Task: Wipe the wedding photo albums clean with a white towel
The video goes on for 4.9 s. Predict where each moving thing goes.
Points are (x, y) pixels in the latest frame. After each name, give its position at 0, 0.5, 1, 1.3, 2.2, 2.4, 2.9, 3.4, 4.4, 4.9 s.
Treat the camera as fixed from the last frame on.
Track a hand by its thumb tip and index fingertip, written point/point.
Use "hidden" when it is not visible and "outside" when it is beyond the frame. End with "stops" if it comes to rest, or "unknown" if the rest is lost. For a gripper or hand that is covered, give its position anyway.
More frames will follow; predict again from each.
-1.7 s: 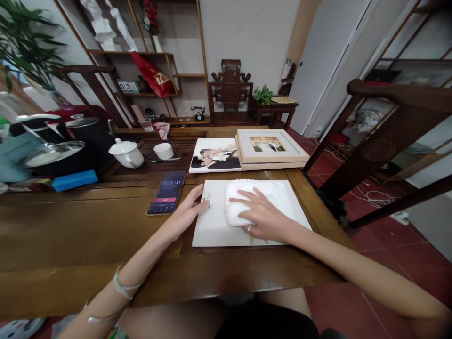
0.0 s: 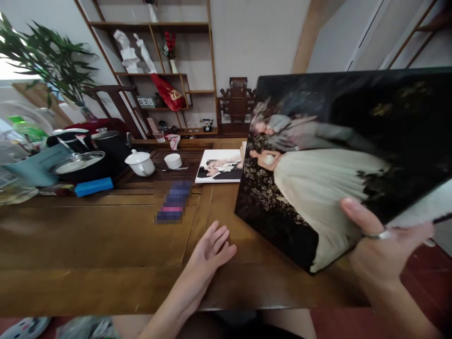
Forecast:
white towel: (424, 212) (341, 237) (306, 227) (304, 232) stops
large black-covered wedding album: (328, 165) (277, 236) (211, 244) (208, 255) (211, 248) (211, 248) (211, 231) (214, 190) (220, 170) (217, 175)
small white wedding portrait album: (220, 166) (220, 166) (220, 166) (220, 166) (220, 166) (219, 164) (215, 148) (226, 128) (222, 141) (211, 159)
left hand: (232, 243)/(223, 218) (246, 269)/(238, 244) (187, 276)/(176, 256) (188, 289)/(184, 270) (194, 281)/(198, 264) (197, 290)/(198, 271) (209, 273)/(187, 254) (215, 215)/(204, 199) (222, 177)/(220, 171) (217, 181)/(218, 182)
right hand: (338, 201)/(368, 181) (324, 197)/(319, 195) (312, 250)/(305, 250) (290, 215)/(291, 216) (220, 183)/(207, 171) (221, 179)/(207, 169) (221, 150)/(212, 148) (244, 134)/(226, 129) (229, 148)/(221, 144) (211, 167)/(203, 162)

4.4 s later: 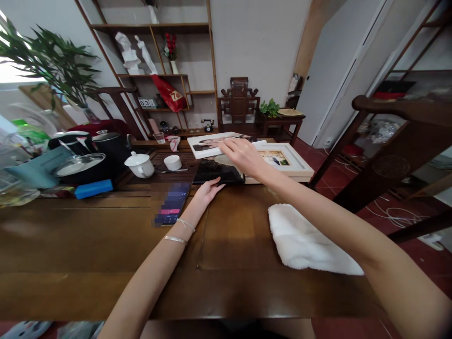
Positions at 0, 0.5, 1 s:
large black-covered wedding album: (219, 172) (216, 178) (223, 156)
small white wedding portrait album: (219, 144) (207, 163) (212, 165)
left hand: (221, 179)/(219, 173) (216, 184)/(217, 184) (191, 174)/(198, 170)
right hand: (227, 151)/(218, 146) (209, 170)/(201, 165) (212, 175)/(204, 168)

